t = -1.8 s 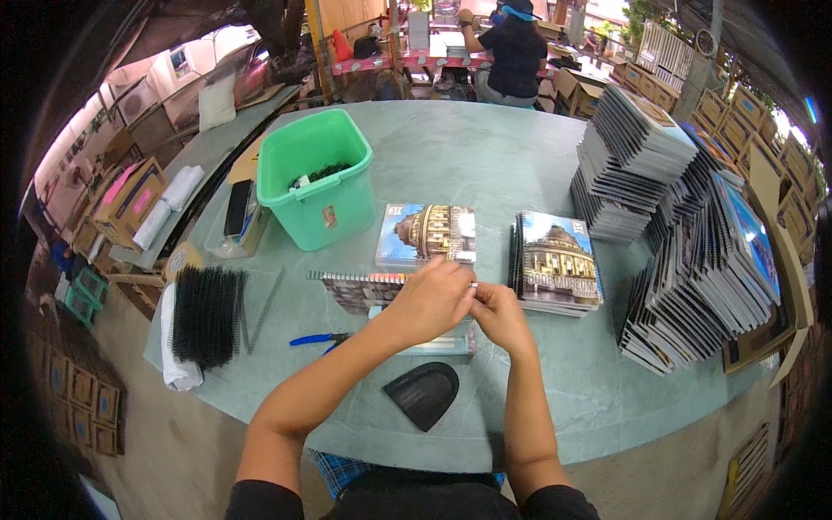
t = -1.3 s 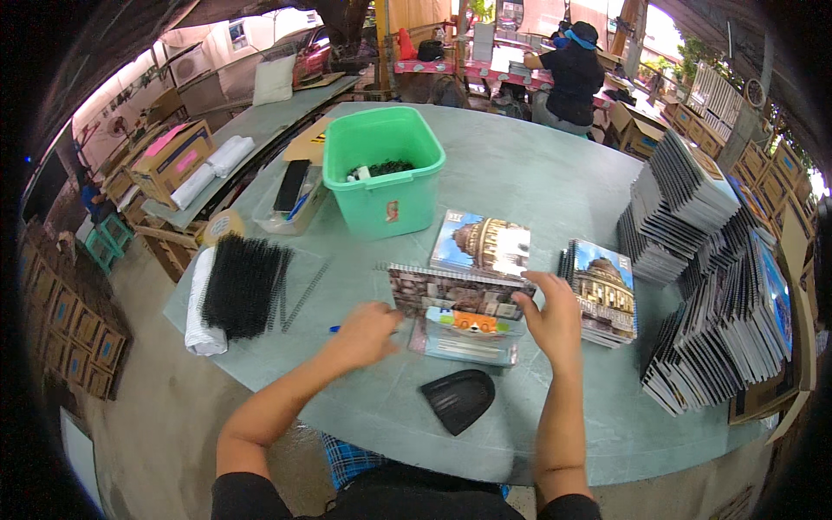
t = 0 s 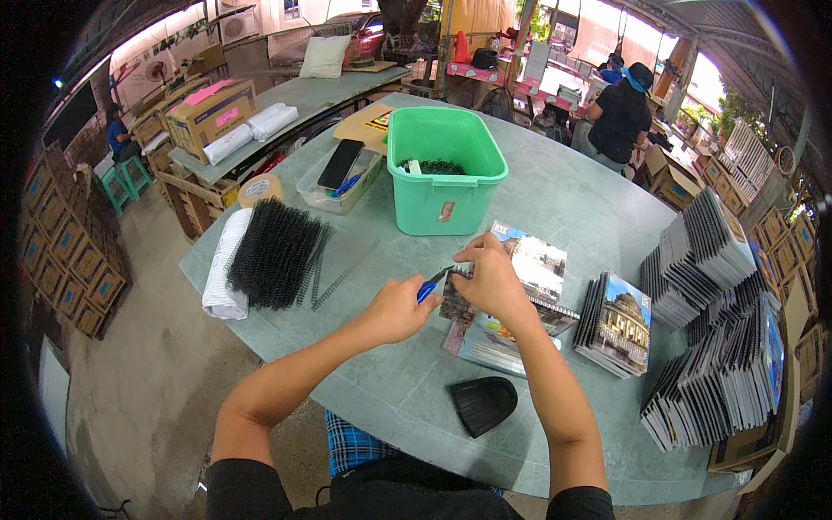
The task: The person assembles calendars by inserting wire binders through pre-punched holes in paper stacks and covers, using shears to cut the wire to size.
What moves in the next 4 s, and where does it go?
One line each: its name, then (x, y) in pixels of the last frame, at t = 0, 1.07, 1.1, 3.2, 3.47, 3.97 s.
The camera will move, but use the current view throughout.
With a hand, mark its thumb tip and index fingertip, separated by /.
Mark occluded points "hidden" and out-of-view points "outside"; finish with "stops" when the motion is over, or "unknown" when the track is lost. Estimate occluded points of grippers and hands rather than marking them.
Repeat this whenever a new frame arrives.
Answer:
blue-handled wire cutters: (430, 286) (412, 321) (413, 321) (403, 331) stops
notebook with picture cover: (510, 312) (650, 252) (667, 257) (631, 318) stops
stack of punched pages and covers: (530, 263) (530, 263) (530, 263) (543, 217) (556, 267) (541, 316)
black spiral binding coil: (511, 291) (682, 249) (692, 253) hidden hidden (609, 305)
left hand: (440, 296)/(421, 299) (413, 334)/(408, 311) (413, 334)/(408, 310) (508, 253)/(509, 222) (514, 265)/(510, 241) (473, 263)/(479, 256)
right hand: (460, 278)/(455, 262) (666, 258)/(675, 256) (683, 255)/(692, 251) (546, 246)/(570, 200) (592, 290)/(634, 246) (557, 347)/(570, 329)

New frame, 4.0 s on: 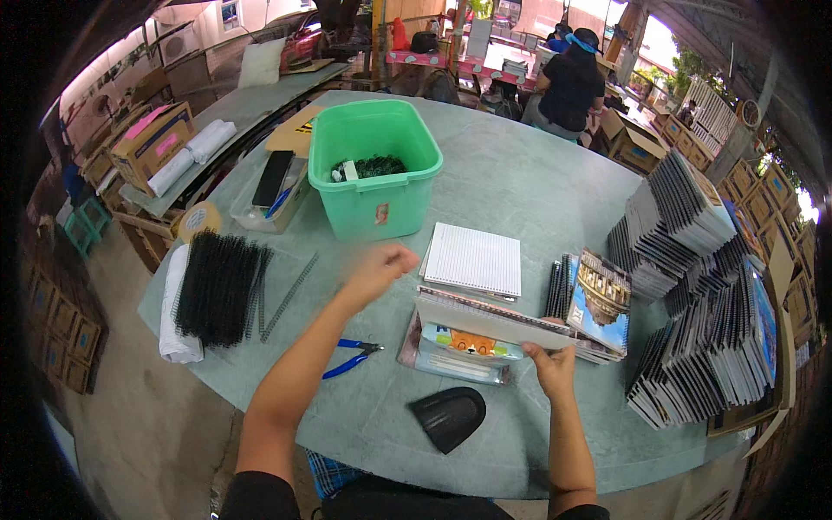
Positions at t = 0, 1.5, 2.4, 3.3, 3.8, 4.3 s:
stack of punched pages and covers: (494, 321) (475, 314) (492, 302) stops
loose grey photo cover sheets: hidden (466, 174) (578, 426) (553, 440) stops
black spiral binding coil: (289, 296) (289, 296) (289, 296) (276, 285) (333, 325) (398, 306)
left hand: (413, 270)/(420, 260) (356, 152)/(363, 142) (553, 389)/(552, 375) (277, 319)/(270, 315) (277, 250)/(295, 259) (399, 307)/(400, 305)
right hand: (520, 346)/(533, 325) (527, 300)/(540, 280) (644, 424)/(635, 394) (422, 285)/(424, 259) (429, 355)/(416, 338) (413, 306)/(431, 300)

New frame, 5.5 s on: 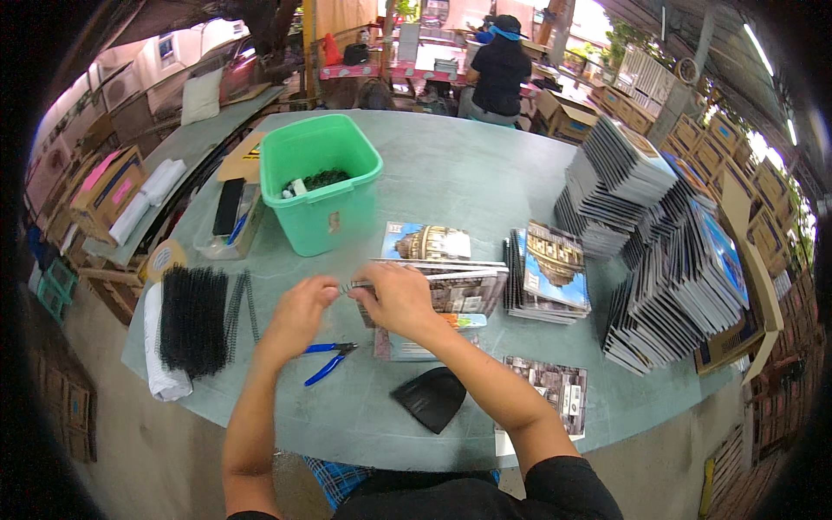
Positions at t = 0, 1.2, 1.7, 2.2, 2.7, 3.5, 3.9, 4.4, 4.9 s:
black rubber pad: (430, 398) (368, 338) (387, 374) (381, 390) (335, 352) (381, 299) (411, 326) (436, 324) (448, 375)
notebook with picture cover: (555, 265) (555, 265) (571, 272) (557, 273) stops
notebook with picture cover: (432, 294) (420, 299) (429, 296) (429, 296) (430, 316) (437, 303) (431, 299) (432, 291) (414, 306)
black spiral binding coil: (338, 289) (355, 297) (357, 269) (357, 269) (400, 314) (421, 295) (410, 282) (403, 277) (405, 295)
left hand: (334, 305)/(331, 299) (351, 323)/(359, 296) (382, 367)/(387, 342) (381, 379)/(387, 357) (355, 364)/(364, 341) (370, 292)/(374, 268) (395, 297)/(401, 270) (425, 294)/(433, 273) (446, 356)/(451, 334)
right hand: (358, 289)/(361, 276) (416, 301)/(416, 293) (517, 256)/(521, 242) (527, 296)/(528, 273) (443, 330)/(441, 303) (463, 294)/(462, 293) (461, 293)/(458, 292) (491, 276)/(457, 284) (470, 286)/(447, 284)

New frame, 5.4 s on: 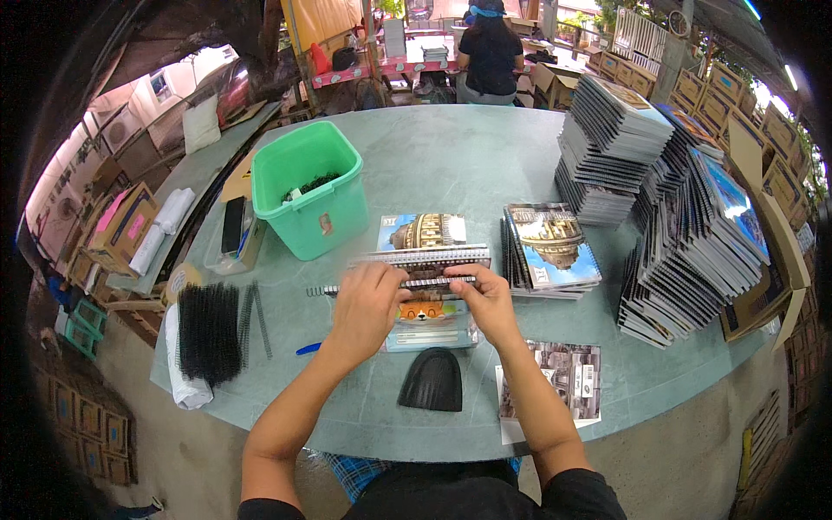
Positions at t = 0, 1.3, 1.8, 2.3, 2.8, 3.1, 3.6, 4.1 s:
blue-handled wire cutters: (311, 350) (311, 350) (311, 324) (304, 316) (309, 330) (311, 346) (332, 344) (332, 343)
notebook with picture cover: (416, 289) (408, 286) (403, 294) (401, 295) (390, 288) (390, 288) (405, 311) (577, 228)
black spiral binding coil: (390, 285) (395, 272) (389, 275) (387, 277) (385, 266) (385, 266) (396, 310) (543, 232)
left hand: (406, 294)/(404, 280) (379, 348)/(382, 320) (341, 335)/(340, 331) (339, 320)/(337, 317) (346, 335)/(343, 321) (340, 354)/(328, 333) stops
right hand: (451, 289)/(444, 277) (458, 288)/(455, 266) (344, 283)/(331, 271) (349, 285)/(339, 271) (323, 248)/(325, 226) (372, 246)/(372, 197) (432, 309)/(414, 290) (532, 231)/(535, 215)

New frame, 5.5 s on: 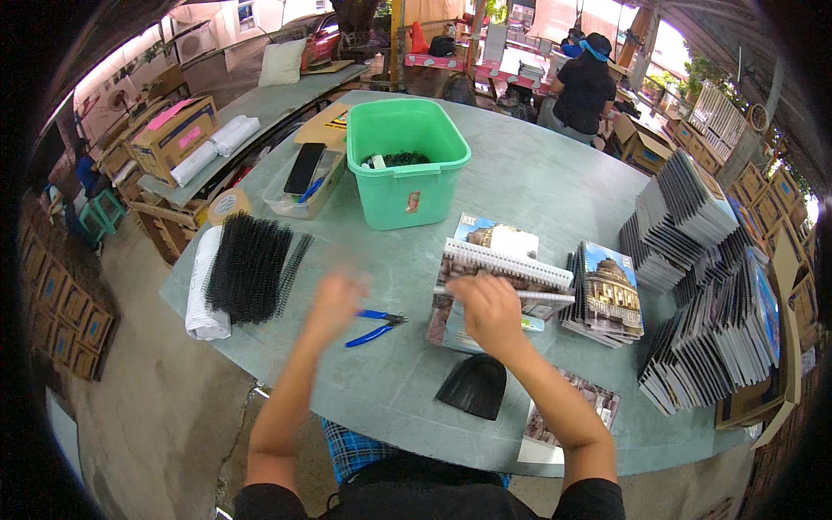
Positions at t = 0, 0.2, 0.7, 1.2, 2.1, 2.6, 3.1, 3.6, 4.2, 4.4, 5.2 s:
black rubber pad: (473, 386) (473, 386) (473, 386) (473, 386) (425, 304) (448, 331) (459, 336) (479, 339) (487, 395) stops
notebook with picture cover: (504, 302) (506, 299) (504, 299) (505, 295) (490, 290) (477, 287) (479, 285) (483, 281) (460, 295) (467, 294) (470, 294)
black spiral binding coil: hidden (374, 370) (424, 276) (413, 272) (397, 263) (468, 270) (473, 270) (478, 268) (452, 284) (462, 281) (466, 283)
left hand: (363, 283)/(364, 253) (420, 321)/(425, 280) (425, 280)/(419, 275) (408, 275)/(409, 267) (420, 301)/(434, 283) (450, 315)/(460, 297) (463, 320)/(475, 309) (481, 323)/(498, 307) (489, 376)/(498, 365) (523, 323)/(529, 306) (369, 337)/(378, 318)
right hand: (462, 298)/(454, 287) (450, 280)/(453, 267) (438, 282)/(444, 273) (438, 273)/(440, 254) (473, 290)/(472, 281) (521, 294)/(524, 286) (524, 297)/(525, 291) (529, 294)/(520, 294) (524, 292)/(511, 284) (522, 303)/(520, 288) (505, 309)/(512, 288)

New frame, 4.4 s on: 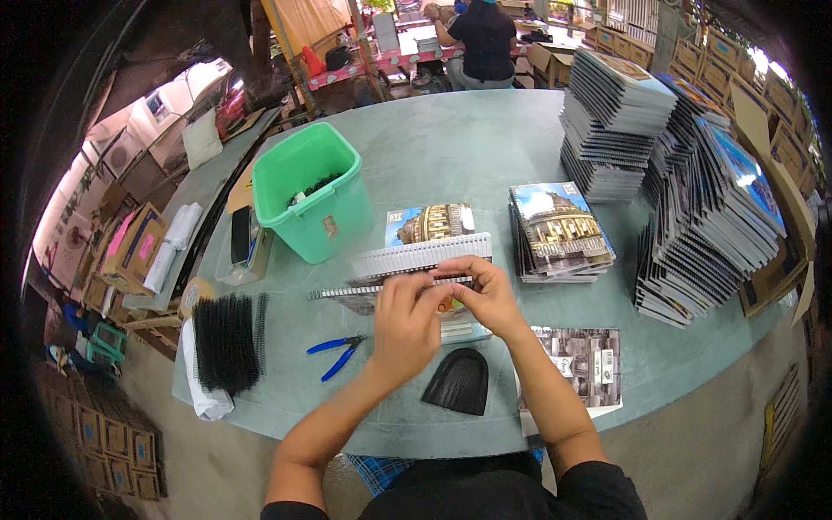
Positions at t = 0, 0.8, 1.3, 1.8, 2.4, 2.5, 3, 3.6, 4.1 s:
blue-handled wire cutters: (338, 352) (340, 354) (316, 329) (308, 328) (322, 334) (321, 331) (321, 343) (327, 365) (336, 369)
notebook with picture cover: (394, 298) (401, 296) (414, 290) (413, 294) (405, 285) (405, 285) (413, 291) (414, 309) (562, 225)
black spiral binding coil: (383, 289) (392, 287) (400, 272) (403, 275) (399, 264) (399, 264) (407, 274) (410, 304) (511, 236)
left hand: (451, 308)/(448, 288) (338, 368)/(339, 348) (336, 334)/(343, 321) (336, 325)/(334, 333) (347, 339)/(350, 331) (345, 336)/(348, 329) (338, 330)/(356, 328) (345, 373)/(343, 361) (332, 372)/(319, 353)
right hand: (446, 286)/(439, 272) (429, 300)/(429, 276) (341, 291)/(320, 282) (341, 292)/(332, 284) (298, 220)/(290, 190) (284, 182)/(280, 152) (348, 300)/(345, 285) (370, 342)/(356, 329) (599, 203)/(584, 182)

